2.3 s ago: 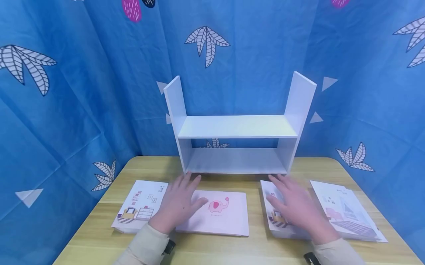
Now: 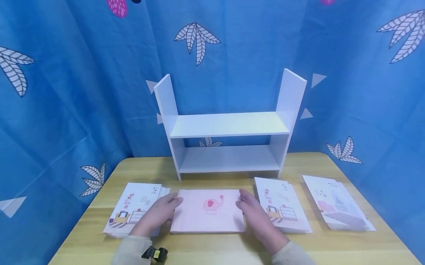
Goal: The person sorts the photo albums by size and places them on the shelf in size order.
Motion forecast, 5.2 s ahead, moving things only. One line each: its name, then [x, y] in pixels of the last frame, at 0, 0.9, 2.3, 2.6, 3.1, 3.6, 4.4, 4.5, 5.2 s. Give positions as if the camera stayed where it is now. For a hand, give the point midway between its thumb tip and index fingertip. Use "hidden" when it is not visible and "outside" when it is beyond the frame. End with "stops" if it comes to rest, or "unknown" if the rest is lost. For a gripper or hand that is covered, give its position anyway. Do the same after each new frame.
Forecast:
stack of pink elephant albums: [208, 211] [207, 212] [207, 206] [208, 205] [214, 197] [221, 185] [230, 155] [230, 149] [230, 121]
left hand: [176, 197] [176, 196] [177, 194] [177, 194] [179, 186] [185, 173] [190, 143] [190, 139] [197, 114]
right hand: [237, 196] [236, 199] [237, 197] [238, 193] [246, 185] [255, 174] [265, 142] [266, 137] [261, 114]

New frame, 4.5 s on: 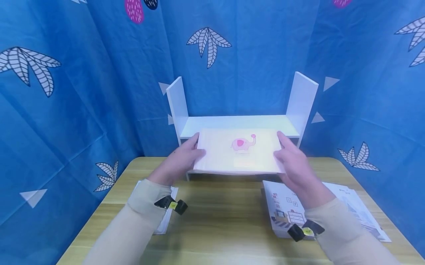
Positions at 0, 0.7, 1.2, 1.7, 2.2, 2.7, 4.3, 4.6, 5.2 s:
stack of pink elephant albums: [238, 151] [239, 123] [239, 120] [240, 121] [238, 124] stops
left hand: [199, 140] [206, 115] [209, 114] [209, 116] [207, 117] [207, 120] [219, 162] [236, 181] [237, 189]
right hand: [275, 140] [271, 117] [268, 111] [268, 111] [265, 114] [263, 116] [297, 159] unknown

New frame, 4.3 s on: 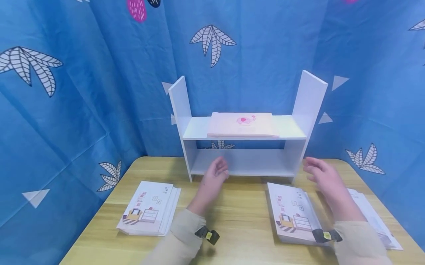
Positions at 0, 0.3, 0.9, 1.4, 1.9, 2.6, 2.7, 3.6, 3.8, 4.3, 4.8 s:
stack of white albums with yellow armchair cover: [294, 213] [294, 213] [289, 213] [262, 212] [241, 211] [237, 211] [237, 210] [230, 204] [230, 200] [226, 189] [220, 169]
left hand: [223, 163] [240, 182] [242, 191] [231, 193] [219, 194] [220, 198] [220, 198] [214, 191] [213, 189] [209, 181] [203, 163]

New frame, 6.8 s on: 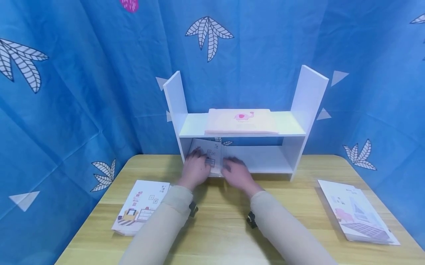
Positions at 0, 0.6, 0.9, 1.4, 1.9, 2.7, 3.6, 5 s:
stack of white albums with yellow armchair cover: [141, 206] [141, 206] [141, 206] [141, 206] [141, 206] [148, 207] [176, 208] [241, 213]
left hand: [204, 161] [198, 163] [189, 166] [164, 169] [144, 174] [133, 187] [164, 189] [225, 200]
right hand: [219, 163] [219, 173] [215, 179] [203, 187] [189, 199] [182, 201] [204, 200] [262, 195]

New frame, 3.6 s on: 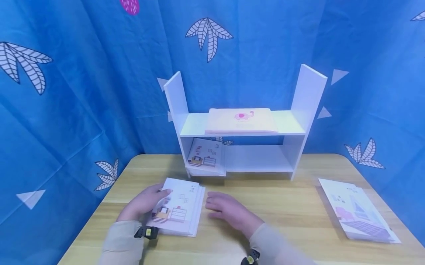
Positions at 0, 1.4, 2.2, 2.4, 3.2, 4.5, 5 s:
stack of white albums with yellow armchair cover: [177, 207] [241, 211] [245, 209] [244, 206] [242, 203] [244, 193] [244, 172]
left hand: [165, 188] [225, 198] [228, 196] [227, 195] [225, 193] [226, 183] [226, 166]
right hand: [205, 199] [262, 193] [264, 190] unknown

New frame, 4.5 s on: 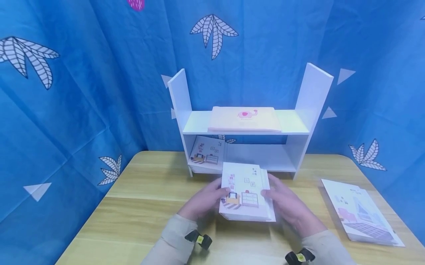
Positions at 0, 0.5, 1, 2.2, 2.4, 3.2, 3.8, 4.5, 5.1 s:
stack of white albums with yellow armchair cover: [246, 191] [246, 171] [245, 156] [239, 152] stops
left hand: [228, 181] [229, 164] [226, 152] [225, 150] [225, 150] [225, 152] [226, 156] [236, 167] [238, 172]
right hand: [263, 181] [262, 165] [258, 149] [249, 147] [247, 149] [245, 152] [250, 155] [281, 162] [343, 172]

